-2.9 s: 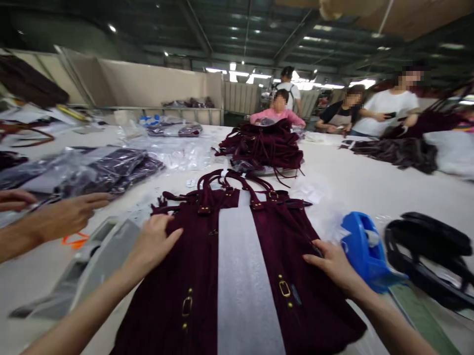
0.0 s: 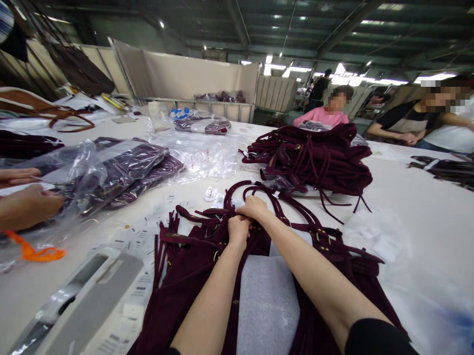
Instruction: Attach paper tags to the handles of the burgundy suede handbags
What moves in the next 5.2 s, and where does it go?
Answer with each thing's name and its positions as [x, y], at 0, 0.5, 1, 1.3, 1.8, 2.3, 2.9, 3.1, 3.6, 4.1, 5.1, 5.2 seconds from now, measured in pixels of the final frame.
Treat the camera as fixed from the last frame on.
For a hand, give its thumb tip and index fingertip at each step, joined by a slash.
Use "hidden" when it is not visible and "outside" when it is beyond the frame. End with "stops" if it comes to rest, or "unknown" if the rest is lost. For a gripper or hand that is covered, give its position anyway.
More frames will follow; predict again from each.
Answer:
white barcode label tag: hidden [250, 196] [250, 237] [249, 241] [244, 249] [244, 249] hidden hidden hidden hidden hidden hidden
white paper hang tag with string: hidden hidden [244, 208] [244, 208] [244, 204] [247, 209] [248, 211] [250, 210] [266, 201] [273, 205] [265, 204] [264, 203]
left hand: [252, 218]/[252, 222] [245, 218]/[248, 217] [254, 223]/[251, 219] [255, 225]/[252, 217] [249, 231]/[248, 218] [251, 220]/[242, 195] [241, 211]/[244, 214] [244, 210]/[247, 205] [239, 215]/[244, 212] [252, 220]/[253, 221] [246, 208]/[249, 210] [248, 208]/[250, 211]
right hand: [236, 210]/[245, 206] [248, 210]/[252, 210] [264, 215]/[256, 215] [248, 205]/[256, 209] [254, 200]/[256, 202] [261, 214]/[262, 214] [256, 219]/[255, 207] [251, 213]/[248, 209] [270, 208]/[273, 207] [276, 213]/[281, 213] [269, 214]/[273, 216] [268, 212]/[272, 214]

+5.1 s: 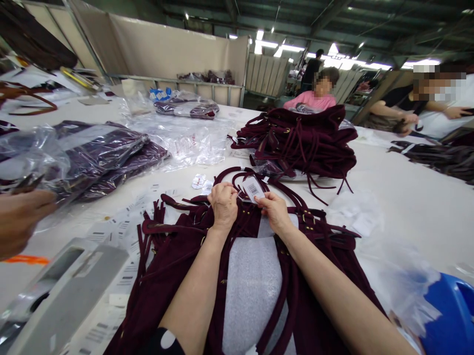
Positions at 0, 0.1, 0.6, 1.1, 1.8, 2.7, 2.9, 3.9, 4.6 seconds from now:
gray thread snips: hidden hidden hidden hidden hidden outside outside hidden [248, 202]
white barcode label tag: hidden hidden hidden hidden hidden [229, 220] [230, 221] [219, 224] [219, 221]
white paper hang tag with string: [253, 188] [251, 187] [250, 190] [252, 191] [254, 191] [262, 193] hidden hidden hidden
left hand: [234, 193]/[237, 196] [236, 193]/[238, 196] [238, 193]/[239, 195] [241, 193]/[242, 195] [235, 194]/[237, 195] [227, 201]/[227, 202] [236, 203]/[230, 203] [232, 199]/[232, 198] [234, 197]/[234, 197]
right hand: [256, 198]/[260, 200] [255, 197]/[259, 198] [252, 198]/[257, 200] [253, 202]/[256, 201] [256, 202]/[259, 202] [264, 203]/[267, 202] [279, 252]/[279, 250] unknown

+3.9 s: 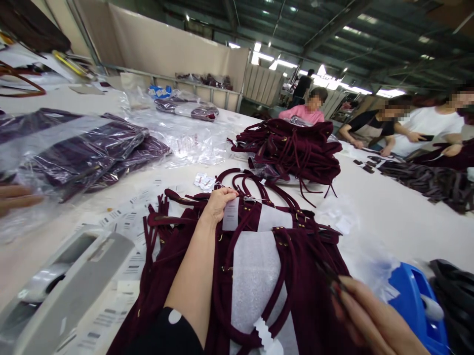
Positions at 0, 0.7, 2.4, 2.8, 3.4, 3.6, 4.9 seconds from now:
gray thread snips: hidden [249, 200] hidden [257, 176] [283, 173] [282, 192] hidden
white barcode label tag: [230, 214] [233, 213] [237, 215] [236, 221] [130, 257] hidden hidden
left hand: [238, 196]/[237, 195] [240, 193]/[239, 193] [240, 201]/[235, 200] [245, 209]/[241, 202] [135, 247]/[139, 241] [133, 274]/[143, 265] unknown

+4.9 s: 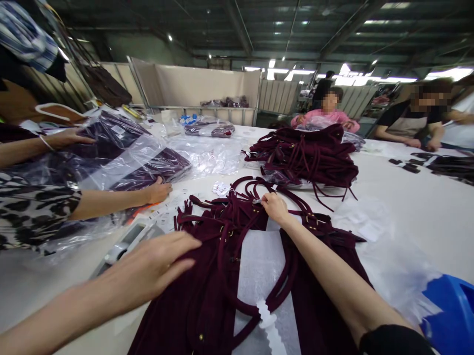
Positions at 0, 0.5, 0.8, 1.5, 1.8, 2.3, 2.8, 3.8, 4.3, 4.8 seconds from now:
gray thread snips: hidden hidden hidden hidden hidden [274, 218] [264, 231] [258, 233] [256, 234] [254, 222]
white paper hang tag with string: [264, 198] [259, 199] [261, 200] [261, 208] [261, 213] [261, 221] [250, 217] [249, 213] [247, 209] [250, 204]
right hand: [264, 202]/[262, 202] [259, 200]/[258, 201] [264, 202]/[261, 198] [270, 204]/[264, 201] [268, 198]/[264, 199] [257, 213]/[260, 209] [252, 214]/[253, 213] unknown

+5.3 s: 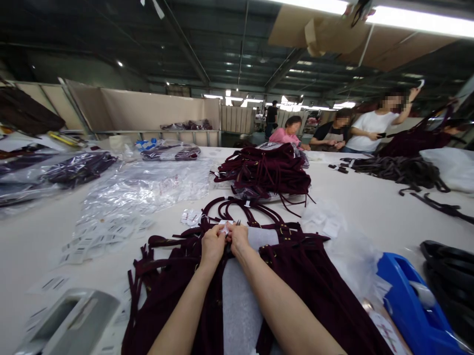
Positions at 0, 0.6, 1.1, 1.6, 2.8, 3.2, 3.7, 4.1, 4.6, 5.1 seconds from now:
gray thread snips: [236, 229] [236, 253] [242, 250] [248, 248] [295, 259] [366, 239] [376, 216] [396, 227] outside outside
white paper hang tag with string: [226, 228] [224, 230] [225, 231] [221, 231] [262, 259] [317, 239] [338, 221] [347, 225] [394, 291] [421, 318]
left hand: [225, 233]/[227, 227] [222, 230]/[218, 234] [221, 231]/[219, 235] [216, 232]/[216, 233] [259, 266]/[252, 277] [311, 242]/[305, 245] [328, 225]/[326, 226] [338, 230]/[331, 226] [377, 291]/[389, 293] [391, 320]/[387, 324]
right hand: [227, 223]/[232, 225] [226, 227]/[226, 232] [230, 232]/[229, 233] [242, 231]/[241, 231] [279, 237]/[278, 240] [346, 220]/[347, 222] [361, 201]/[362, 200] [373, 210]/[372, 211] [456, 344]/[436, 348] outside

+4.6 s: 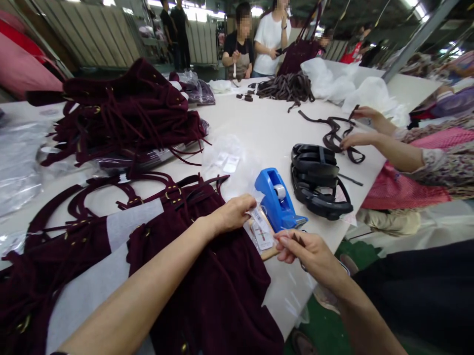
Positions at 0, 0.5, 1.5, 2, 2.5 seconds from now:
gray thread snips: [300, 247] [317, 220] hidden hidden hidden
white paper hang tag with string: [256, 212] [270, 223] hidden hidden hidden
left hand: [248, 216]/[255, 213] [259, 231]/[257, 235] unknown
right hand: [280, 237]/[274, 242] [301, 206]/[295, 206] unknown

